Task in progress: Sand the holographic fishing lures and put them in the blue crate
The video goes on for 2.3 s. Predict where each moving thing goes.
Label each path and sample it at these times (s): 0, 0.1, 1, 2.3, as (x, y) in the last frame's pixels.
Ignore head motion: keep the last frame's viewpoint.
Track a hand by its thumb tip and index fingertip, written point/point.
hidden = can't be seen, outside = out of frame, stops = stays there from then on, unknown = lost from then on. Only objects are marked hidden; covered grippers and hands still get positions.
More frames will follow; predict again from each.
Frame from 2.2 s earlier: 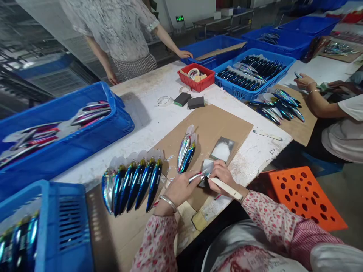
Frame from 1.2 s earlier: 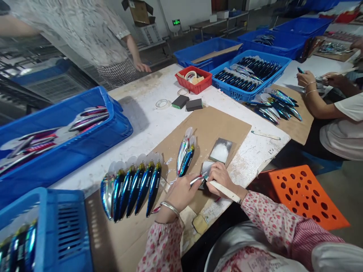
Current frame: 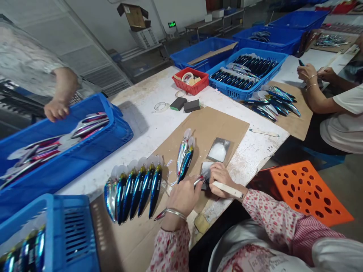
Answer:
flat wooden sanding stick: (227, 189) (227, 189) (236, 169) (226, 149)
left hand: (200, 181)/(201, 181) (200, 181)/(201, 181) (202, 188)/(202, 179) (195, 186)/(194, 175)
right hand: (210, 183)/(214, 185) (210, 182)/(213, 184) (215, 173)/(218, 174) (213, 156)/(213, 160)

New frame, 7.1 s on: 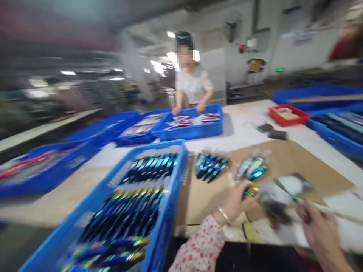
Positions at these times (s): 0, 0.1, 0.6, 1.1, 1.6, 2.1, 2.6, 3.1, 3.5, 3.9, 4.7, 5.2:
flat wooden sanding stick: hidden (338, 210) (329, 201) (292, 181) (288, 176) (284, 175) (283, 174) (281, 174) (283, 175) (280, 173) (280, 174) (285, 175)
blue and silver holographic lure: (247, 193) (248, 188) (258, 189) (254, 191) stops
left hand: (257, 201)/(256, 189) (258, 196)/(255, 184) (266, 193)/(269, 186) (269, 197)/(271, 192) stops

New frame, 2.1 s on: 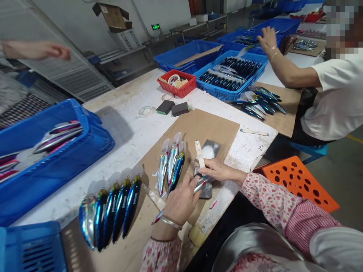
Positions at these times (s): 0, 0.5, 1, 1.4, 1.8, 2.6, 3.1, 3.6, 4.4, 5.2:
flat wooden sanding stick: (200, 156) (200, 156) (199, 156) (199, 156) (198, 156) (198, 156) (201, 154) (198, 156) (222, 184) (221, 188)
blue and silver holographic lure: (183, 199) (182, 200) (182, 199) (182, 199) (182, 199) (182, 199) (182, 198) (182, 198) (181, 189) (179, 192)
left hand: (198, 189)/(200, 179) (197, 189)/(200, 180) (198, 189)/(199, 177) (198, 190)/(199, 177) (198, 190)/(199, 179) (198, 189)/(199, 179) (198, 189)/(199, 179) (198, 189)/(199, 179) (193, 179)/(197, 176) (195, 179)/(199, 176)
right hand: (198, 171)/(203, 172) (197, 169)/(202, 171) (197, 169)/(203, 172) (197, 169)/(201, 170) (196, 169)/(201, 172) (196, 169)/(201, 171) (197, 167)/(202, 169) (196, 168)/(201, 169) (205, 180)/(208, 181) (205, 180)/(206, 181)

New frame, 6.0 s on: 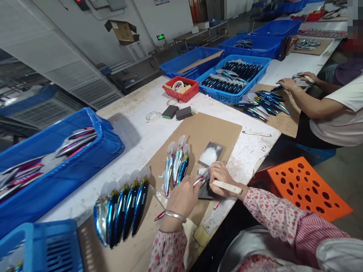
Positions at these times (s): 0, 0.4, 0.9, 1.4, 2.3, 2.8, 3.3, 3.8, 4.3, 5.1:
flat wooden sanding stick: (227, 187) (235, 177) (231, 178) (230, 179) (232, 177) (230, 176) (226, 157) (207, 159) stops
blue and silver holographic lure: (184, 193) (164, 197) (152, 210) (155, 187) (156, 178) stops
blue and silver holographic lure: (140, 206) (140, 206) (140, 206) (140, 206) (151, 203) (181, 195) (194, 197) stops
left hand: (199, 181)/(201, 179) (158, 183)/(168, 180) (143, 192)/(154, 187) (158, 178)/(156, 173) (138, 198)/(143, 193) (186, 202)/(180, 185) (204, 194)/(205, 180) stops
right hand: (209, 183)/(214, 184) (218, 172)/(220, 173) (215, 174)/(218, 175) (214, 174)/(216, 176) (214, 174)/(217, 176) (213, 173)/(216, 175) (212, 170)/(214, 170) (205, 173)/(211, 176) stops

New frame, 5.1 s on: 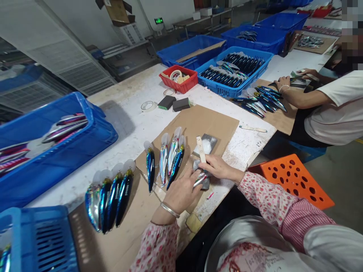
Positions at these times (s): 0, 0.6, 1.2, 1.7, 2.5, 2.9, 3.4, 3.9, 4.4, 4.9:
flat wooden sanding stick: (201, 152) (202, 151) (204, 151) (204, 152) (219, 177) (216, 184) stops
blue and silver holographic lure: (189, 188) (188, 188) (188, 188) (188, 188) (178, 187) stops
left hand: (200, 183)/(201, 172) (200, 182)/(202, 174) (200, 183)/(201, 174) (201, 183)/(201, 175) (191, 174)/(196, 172) (191, 174)/(196, 173) unknown
right hand: (198, 164)/(204, 167) (199, 164)/(205, 168) (200, 163)/(206, 168) (199, 163)/(205, 167) (202, 174)/(206, 176) stops

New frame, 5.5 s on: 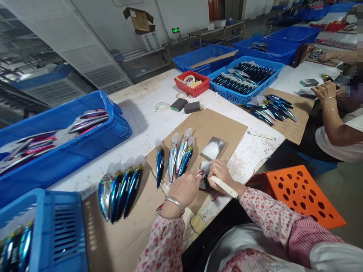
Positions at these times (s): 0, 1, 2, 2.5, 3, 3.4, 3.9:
flat wooden sanding stick: (224, 187) (234, 181) (228, 181) (228, 179) (227, 177) (229, 177) (234, 179)
blue and silver holographic lure: (188, 185) (187, 186) (147, 173) stops
blue and silver holographic lure: (133, 191) (133, 191) (125, 192) (147, 204) (172, 202) (187, 192) (194, 187)
left hand: (200, 175)/(200, 175) (199, 176)/(202, 173) (140, 178)/(136, 172) (144, 183)/(151, 172) (182, 186)/(182, 182) (192, 181)/(196, 177) (198, 178)/(202, 177)
right hand: (210, 175)/(211, 179) (217, 171)/(218, 173) (213, 172)/(215, 173) (213, 171)/(215, 173) (213, 169)/(215, 172) (215, 169)/(217, 170) (218, 170)/(219, 171)

